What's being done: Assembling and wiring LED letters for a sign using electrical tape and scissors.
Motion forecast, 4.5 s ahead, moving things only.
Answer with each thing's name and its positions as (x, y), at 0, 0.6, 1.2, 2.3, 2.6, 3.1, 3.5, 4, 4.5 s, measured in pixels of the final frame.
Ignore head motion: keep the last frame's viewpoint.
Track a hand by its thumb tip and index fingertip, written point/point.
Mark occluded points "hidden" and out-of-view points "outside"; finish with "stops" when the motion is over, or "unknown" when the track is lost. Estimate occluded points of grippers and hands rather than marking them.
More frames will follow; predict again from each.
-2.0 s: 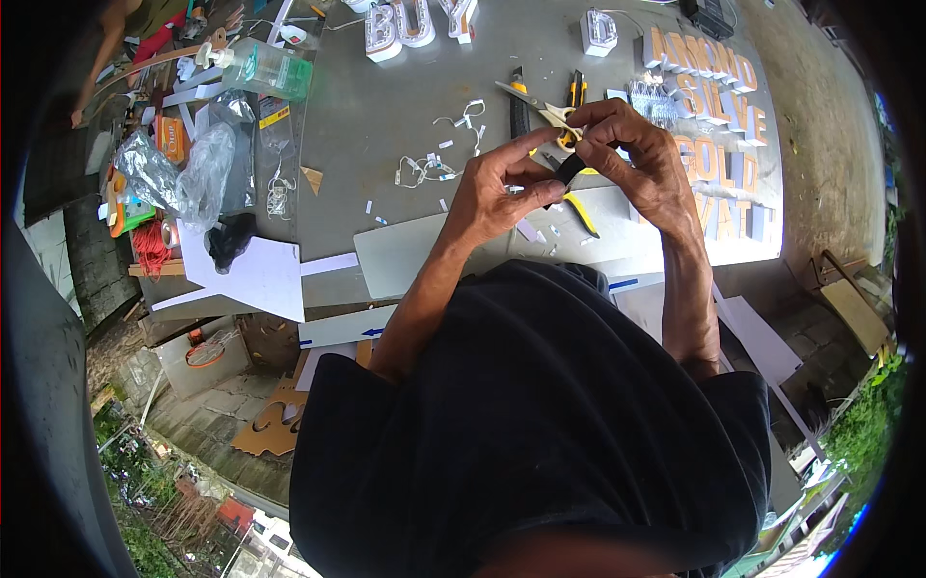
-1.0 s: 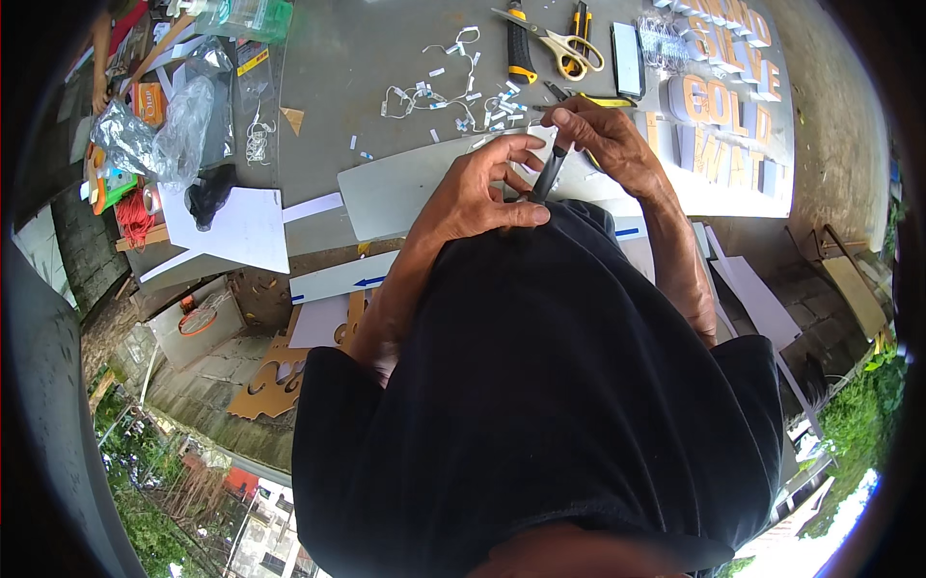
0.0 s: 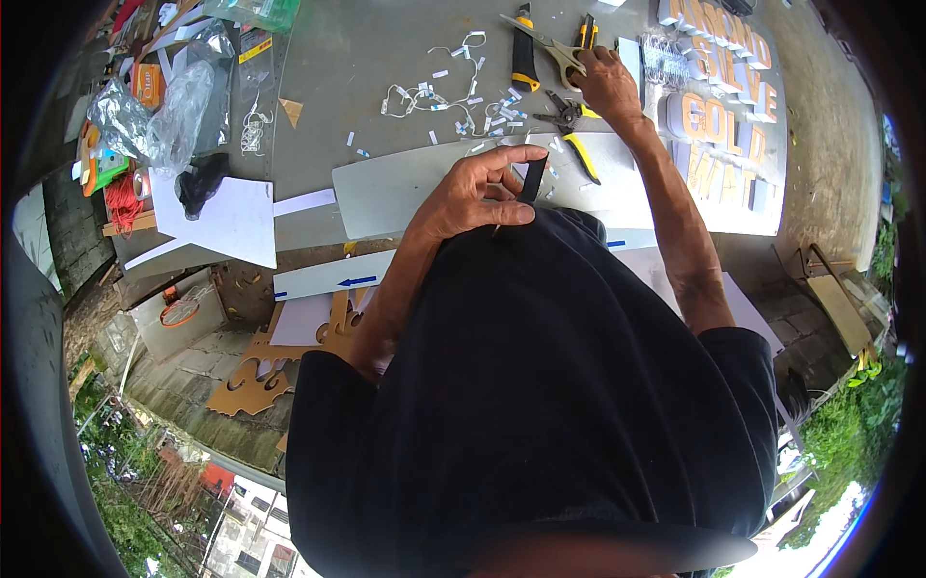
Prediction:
roll of black electrical tape: (517, 207) (517, 214) (523, 217) (522, 217) (487, 186) (370, 115) (359, 124) stops
cream-handled scissors: (558, 53) (599, 114) (611, 230) (593, 226) (599, 193) (562, 53) (554, 58) stops
piece of black tape: hidden hidden hidden (547, 162) (492, 114) (323, 72) (328, 86) (443, 103) (557, 99)
left hand: (532, 218)/(542, 155) (527, 232)/(534, 146) (530, 250)/(541, 128) (526, 248)/(534, 125) (494, 210)/(469, 96) (389, 113)/(331, 64) (389, 111)/(323, 81) (430, 151)/(437, 93) (444, 134)/(441, 124)
right hand: (576, 73)/(581, 59) (644, 160)/(610, 139) (633, 270)/(625, 248) (615, 263)/(612, 237) (616, 232)/(613, 199) (578, 74)/(594, 53) (569, 67)/(570, 55) (474, 118)/(461, 96) (566, 105)/(565, 104)

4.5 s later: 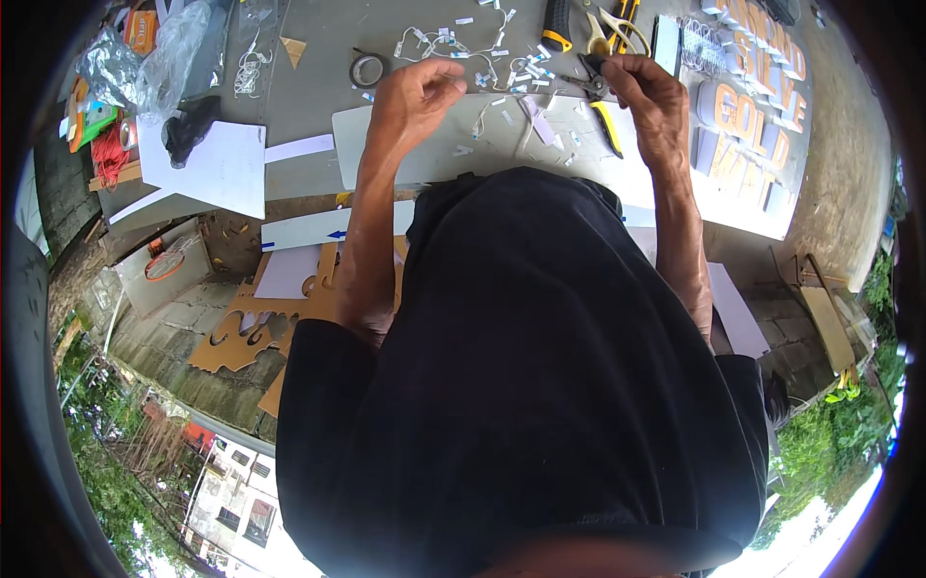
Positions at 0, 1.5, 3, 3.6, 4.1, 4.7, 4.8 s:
short white LED wire: (499, 104) (537, 120) (557, 169) (557, 169) (556, 168) (550, 168) (548, 168)
piece of black tape: (595, 64) (567, 124) (560, 168) (561, 169) (560, 168) (554, 170) (551, 169)
left hand: (464, 83)/(461, 73) (527, 134)/(527, 123) (551, 175)/(546, 167) (549, 175)/(545, 167) (552, 176)/(548, 169) (547, 176)/(542, 167) (545, 175)/(539, 167)
right hand: (605, 72)/(601, 70) (577, 124)/(575, 115) (571, 174)/(564, 175) (571, 170)/(565, 173) (569, 171)/(563, 172) (563, 174)/(557, 171) (561, 174)/(555, 171)

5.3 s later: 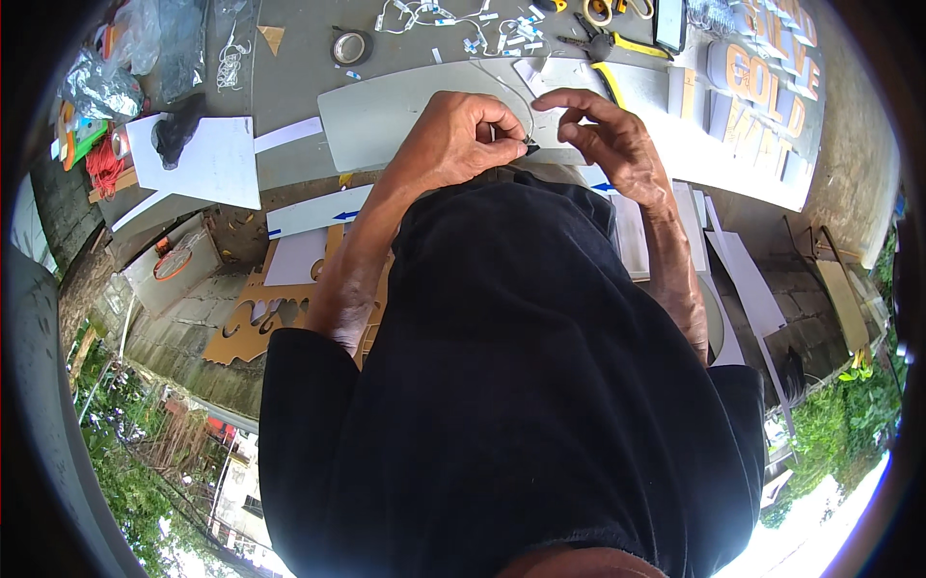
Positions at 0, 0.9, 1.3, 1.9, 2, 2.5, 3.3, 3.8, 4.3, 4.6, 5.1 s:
short white LED wire: (524, 133) (512, 83) (518, 83) (522, 81) (522, 83) (522, 97) (518, 95) (515, 102) (516, 109) (516, 115) (527, 111)
piece of black tape: (531, 146) (516, 94) (524, 93) (521, 91) (521, 93) (522, 110) (522, 110) (528, 111) (529, 110) (521, 118) (537, 109)
left hand: (523, 150)/(516, 140) (504, 91)/(501, 74) (512, 101)/(513, 84) (498, 81)/(507, 79) (499, 84)/(508, 82) (514, 107)/(518, 94) (514, 105)/(510, 104) (509, 102)/(515, 98) (512, 112)/(515, 108) (509, 120)/(511, 117) (530, 122)/(523, 117)
right hand: (561, 126)/(545, 107) (530, 91)/(523, 83) (539, 89)/(531, 82) (532, 77)/(526, 91) (531, 87)/(526, 95) (537, 106)/(536, 100) (539, 104)/(529, 81) (544, 115)/(531, 94) (538, 120)/(532, 100) (530, 124)/(528, 110) (539, 121)/(544, 116)

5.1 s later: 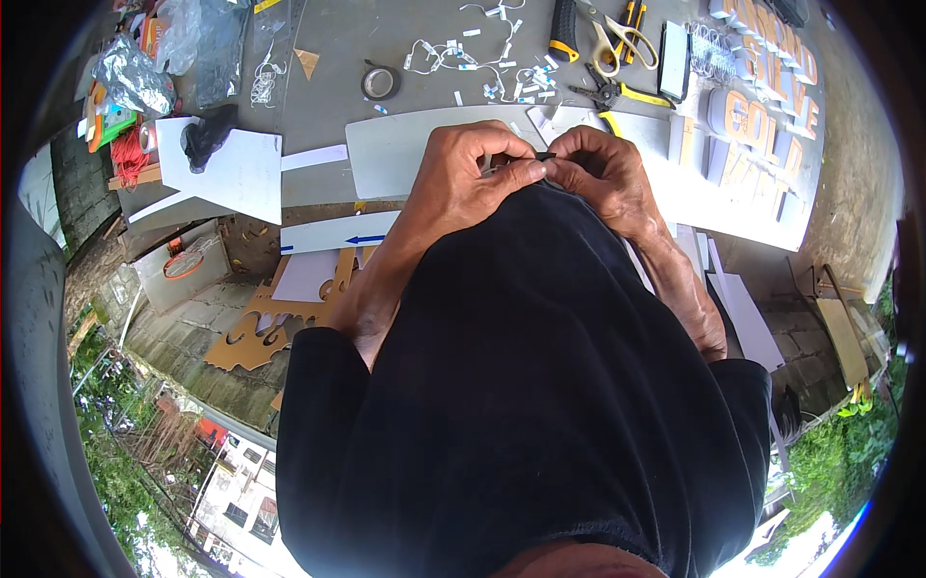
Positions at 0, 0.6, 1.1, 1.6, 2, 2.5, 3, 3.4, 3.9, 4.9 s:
short white LED wire: (535, 158) (525, 153) (527, 157) (536, 158) (547, 158) (542, 166) (515, 181) (513, 188) (546, 170) (541, 165)
piece of black tape: (544, 156) (535, 146) (531, 157) (542, 158) (550, 159) (555, 171) (553, 171) (546, 170) (551, 170) (563, 167)
left hand: (537, 168)/(531, 163) (526, 157)/(524, 155) (530, 169)/(524, 159) (527, 155)/(527, 145) (539, 163)/(545, 152) (543, 170)/(545, 168) (535, 168)/(543, 164) (535, 172)/(540, 167) (540, 176)/(542, 168) (563, 175)/(557, 159)
right hand: (545, 167)/(550, 162) (544, 168)/(547, 150) (557, 180)/(541, 152) (558, 173)/(554, 153) (561, 161)/(569, 153) (563, 176)/(560, 152) (565, 180)/(553, 155) (560, 184)/(550, 158) (558, 177)/(559, 166) (569, 176)/(584, 146)

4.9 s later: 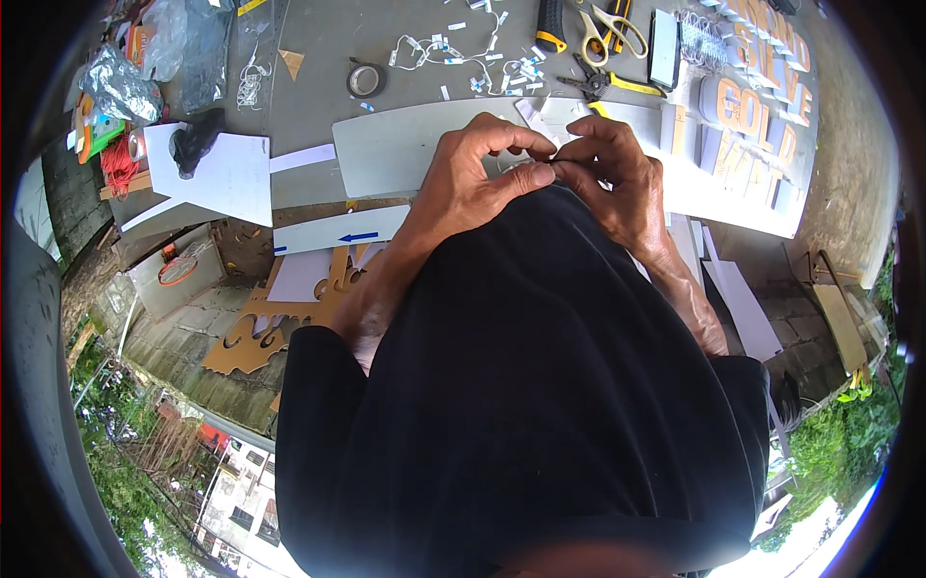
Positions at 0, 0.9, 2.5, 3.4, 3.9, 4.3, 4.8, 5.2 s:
roll of black electrical tape: (366, 79) (366, 79) (366, 79) (366, 79) (366, 79) (366, 79) (367, 78) (407, 90)
short white LED wire: (530, 159) (526, 156) (509, 194) (546, 179) (541, 181) (512, 160) (486, 130) (573, 159)
piece of black tape: (553, 160) (542, 152) (540, 171) (553, 174) (544, 176) (523, 149) (523, 111) hidden
left hand: (552, 169)/(546, 153) (533, 167)/(533, 157) (527, 171)/(535, 167) (551, 182)/(544, 166) (537, 180)/(535, 172) (508, 146)/(510, 143) (402, 82)/(352, 58) (434, 98)/(384, 45)
right hand: (558, 169)/(574, 138) (562, 169)/(554, 151) (559, 178)/(552, 163) (559, 183)/(562, 172) (556, 185)/(555, 173) (533, 151)/(532, 145) (535, 114)/(534, 108) (537, 93)/(536, 77)

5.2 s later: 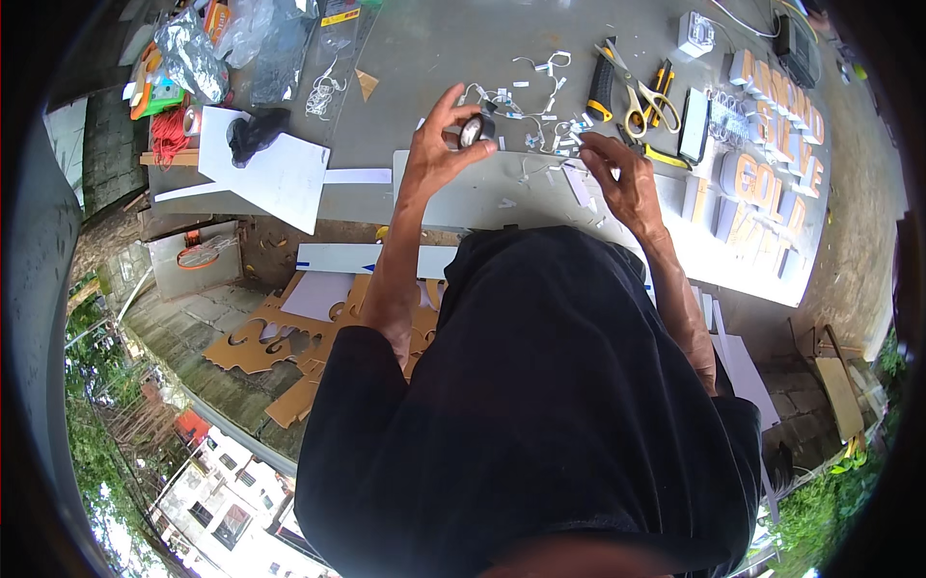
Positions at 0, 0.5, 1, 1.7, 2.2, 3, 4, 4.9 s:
roll of black electrical tape: (476, 133) (555, 182) (574, 223) (576, 233) (571, 222) (518, 219) (539, 244) (515, 214)
cream-handled scissors: (641, 94) (641, 94) (641, 94) (641, 94) (637, 91) (651, 160) (629, 242) (637, 228)
left hand: (494, 145)/(456, 88) (558, 208)/(541, 123) (570, 231)/(567, 202) (583, 248)/(603, 192) (586, 243)/(605, 183) (540, 239)/(547, 111) (556, 272)/(585, 121) (526, 231)/(526, 106)
right hand: (584, 155)/(584, 141) (573, 170)/(576, 163) (597, 175)/(601, 180) (613, 141)/(605, 175) (640, 106)/(650, 115) (656, 194)/(650, 179) (636, 284)/(633, 260) (633, 249)/(635, 224)

